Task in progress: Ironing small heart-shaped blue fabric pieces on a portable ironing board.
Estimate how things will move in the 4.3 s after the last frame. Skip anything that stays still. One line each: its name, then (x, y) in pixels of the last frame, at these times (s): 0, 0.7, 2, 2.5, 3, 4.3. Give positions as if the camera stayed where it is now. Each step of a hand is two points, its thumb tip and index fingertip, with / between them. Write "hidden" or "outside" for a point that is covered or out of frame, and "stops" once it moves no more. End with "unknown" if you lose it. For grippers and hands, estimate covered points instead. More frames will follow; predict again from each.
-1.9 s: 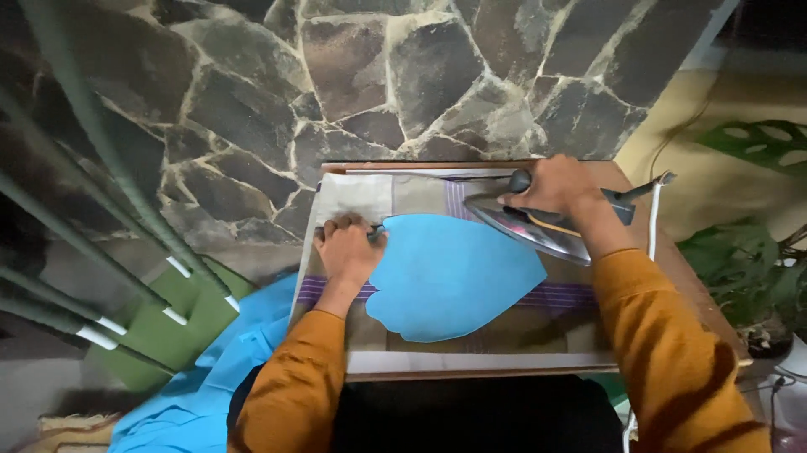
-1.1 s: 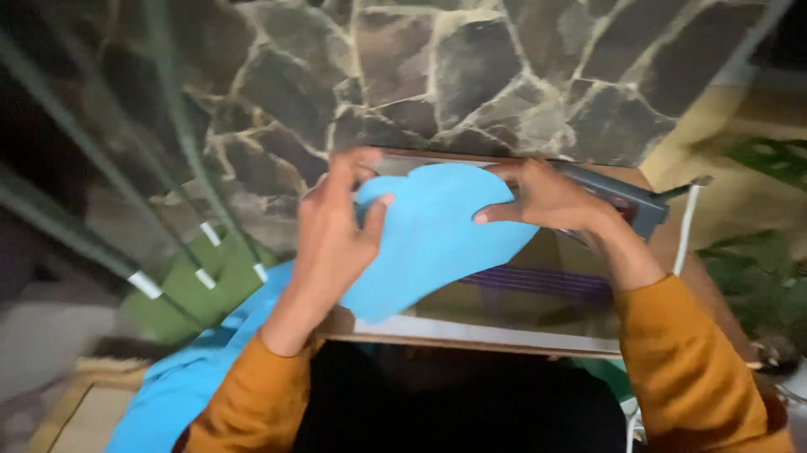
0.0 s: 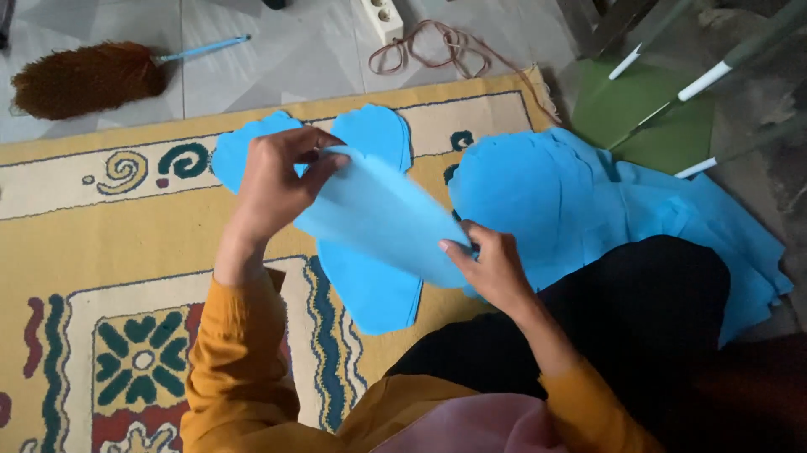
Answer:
blue heart-shaped fabric piece: (378, 216) (375, 267) (359, 248) (378, 237) (362, 261) (358, 257)
left hand: (343, 159)/(347, 153) (292, 207)/(293, 206) (415, 269)/(400, 238) (410, 245)/(404, 210) (328, 269)/(306, 255) (325, 282)/(327, 264)
right hand: (441, 246)/(466, 256) (412, 291)/(419, 286) (411, 293)/(412, 295) (435, 262)/(440, 264) (402, 266)/(435, 245) (414, 267)/(399, 248)

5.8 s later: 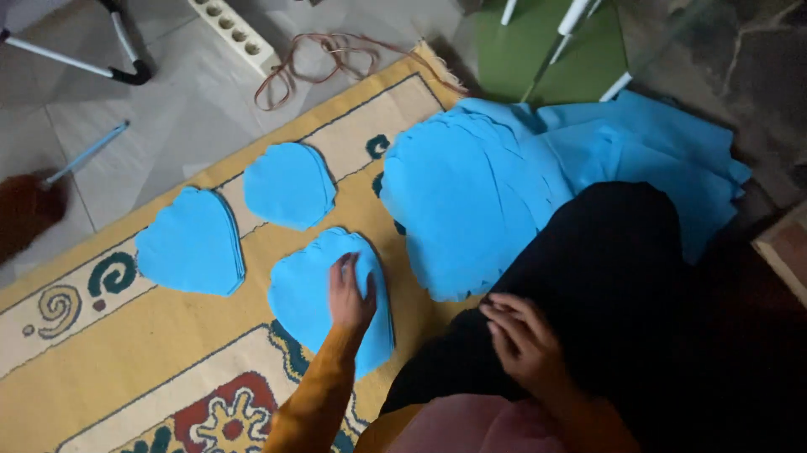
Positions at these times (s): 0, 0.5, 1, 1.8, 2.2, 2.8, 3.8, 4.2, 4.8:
blue heart-shaped fabric piece: (322, 299) (329, 272) (329, 272) (329, 272) (329, 272) hidden hidden hidden hidden
blue heart-shaped fabric piece: (448, 214) (448, 214) (444, 184) (476, 158) (509, 172) outside outside outside outside
left hand: (371, 275)/(360, 253) (392, 186)/(379, 190) (378, 185)/(376, 183) (400, 155)/(410, 141) (467, 191)/(448, 147) outside outside outside outside
right hand: (490, 326)/(485, 307) (517, 321)/(514, 301) (529, 316)/(529, 295) (522, 299)/(524, 275) (444, 239)/(496, 190) outside outside outside outside

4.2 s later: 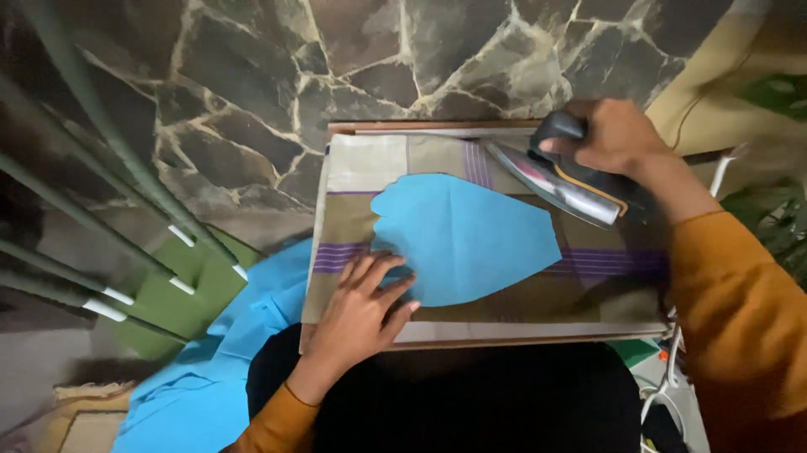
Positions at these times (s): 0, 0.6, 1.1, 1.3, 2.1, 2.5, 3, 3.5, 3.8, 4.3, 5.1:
gray electric iron: (574, 174) (473, 197) (483, 202) (514, 229) (527, 251) (544, 238) (449, 258) (542, 233) (455, 205) (478, 240) (478, 198)
blue heart-shaped fabric piece: (463, 239) (441, 241) (446, 244) (430, 234) (438, 229) (438, 229) (438, 229) (432, 225) (434, 243) (428, 234) (450, 248)
left hand: (415, 304)/(412, 278) (430, 320)/(423, 293) (420, 326)/(410, 297) (415, 327)/(404, 296) (411, 313)/(410, 299) (410, 321)/(411, 324) (348, 335)/(344, 305) (426, 298)/(418, 284) (421, 300)/(415, 287) (421, 262)/(392, 243) (432, 277)/(389, 236)
right hand: (549, 148)/(569, 128) (439, 189)/(471, 164) (443, 197)/(491, 177) (484, 233)/(502, 195) (502, 270)/(513, 243) (518, 256)/(526, 210) (416, 281)/(436, 247) (511, 239)/(540, 207) (418, 207)/(474, 205) (447, 231)/(495, 220) (441, 189)/(481, 171)

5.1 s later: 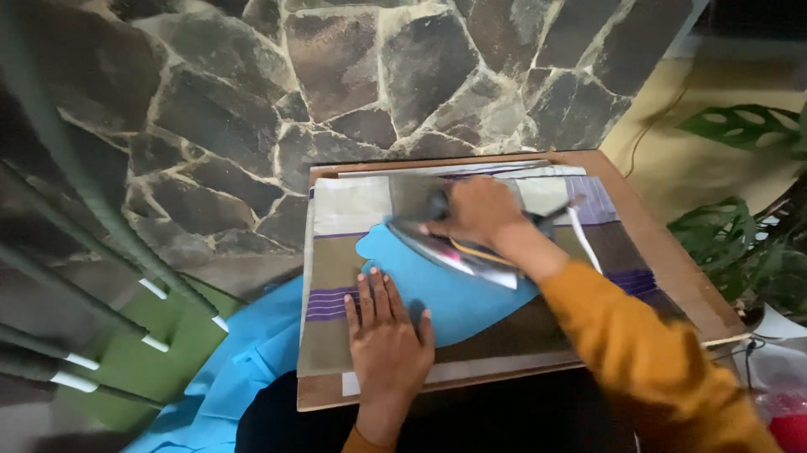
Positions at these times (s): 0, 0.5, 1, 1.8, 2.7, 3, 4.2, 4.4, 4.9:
gray electric iron: (467, 239) (489, 278) (417, 238) (427, 286) (535, 291) (483, 270) (446, 275) (452, 286) (508, 310)
blue heart-shaped fabric piece: (441, 287) (426, 272) (434, 295) (423, 271) (433, 269) (430, 279) (439, 282) stops
left hand: (425, 316)/(382, 279) (418, 315)/(374, 277) (415, 328)/(370, 287) (385, 368)/(383, 352) (424, 330)/(385, 290) (425, 331)/(383, 292) (368, 339)/(323, 304) (363, 342)/(319, 305) (398, 330)/(351, 293)
right hand: (428, 230)/(463, 211) (449, 274)/(483, 253) (373, 230)/(410, 209) (380, 290)/(399, 252) (492, 293)/(516, 261) (439, 263)/(483, 245) (400, 275)/(424, 245) (407, 292)/(425, 261) (470, 326)/(479, 277)

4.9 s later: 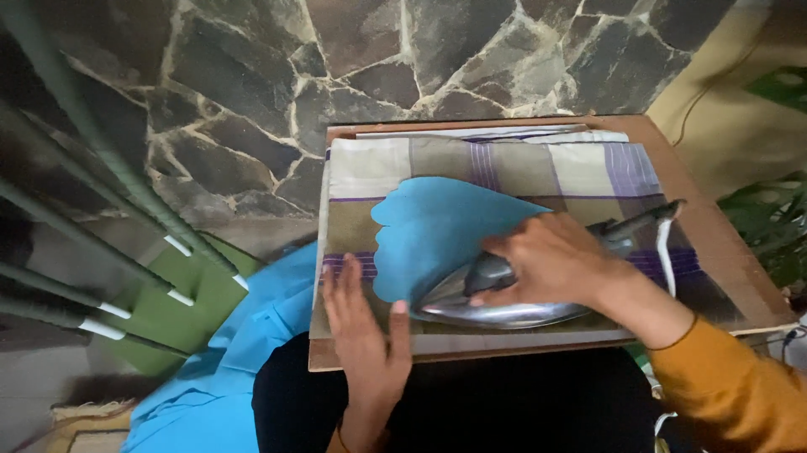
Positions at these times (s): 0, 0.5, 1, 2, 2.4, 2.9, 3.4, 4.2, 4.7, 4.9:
gray electric iron: (523, 287) (516, 247) (472, 199) (535, 248) (477, 201) (536, 216) (604, 214) (611, 203) (628, 207) (628, 207)
blue heart-shaped fabric piece: (444, 239) (445, 256) (452, 259) (453, 260) (461, 263) (464, 257) (476, 257) (477, 260) (478, 262) (467, 262)
left hand: (403, 304)/(355, 264) (437, 315)/(402, 271) (440, 317)/(406, 275) (444, 298)/(399, 259) (447, 285)/(406, 248) (446, 285)/(406, 248) (449, 287)/(409, 251) stops
right hand: (481, 303)/(493, 250) (471, 235)/(523, 219) (426, 187)/(465, 165) (491, 237)/(538, 221) (432, 189)/(471, 167) (494, 197)/(538, 178) (560, 185)/(611, 185) (570, 177)/(605, 160) (570, 172)/(580, 145) (466, 200)/(471, 186)

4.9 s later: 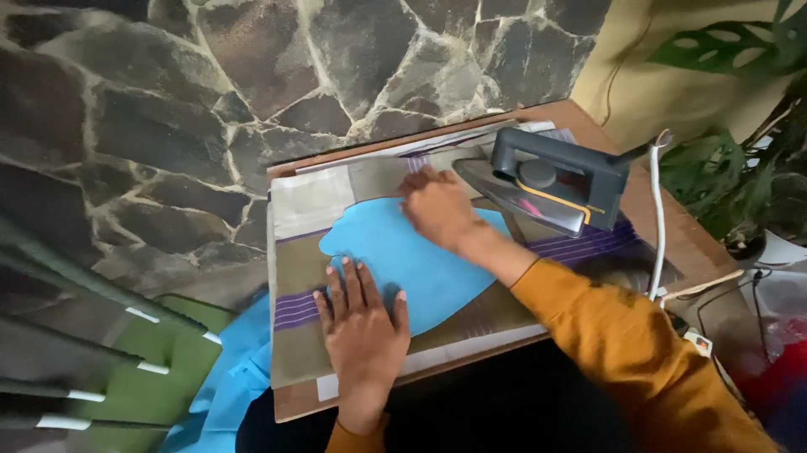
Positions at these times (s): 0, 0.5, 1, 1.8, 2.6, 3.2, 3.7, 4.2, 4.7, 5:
gray electric iron: (549, 182) (549, 182) (549, 182) (549, 182) (549, 182) (547, 181) (523, 189) (424, 245) (404, 245) (449, 284)
blue heart-shaped fabric piece: (416, 264) (419, 260) (409, 271) (400, 303) (394, 200) (423, 267) (413, 280) (400, 290) (403, 293) (375, 263)
left hand: (399, 297)/(357, 269) (399, 295)/(355, 266) (387, 293)/(306, 269) (340, 308)/(339, 288) (354, 256)/(366, 248) (377, 347)/(389, 332) (371, 354)/(379, 352) (404, 377)/(388, 343) (389, 385)/(378, 352) (387, 387)/(378, 357)
right hand: (405, 206)/(407, 192) (404, 213)/(413, 202) (408, 229)/(406, 221) (494, 276)/(472, 250) (490, 194)/(483, 191) (514, 155)/(540, 132) (482, 175)/(495, 137) (375, 245)/(408, 217) (348, 245)/(387, 216) (403, 294)/(421, 259)

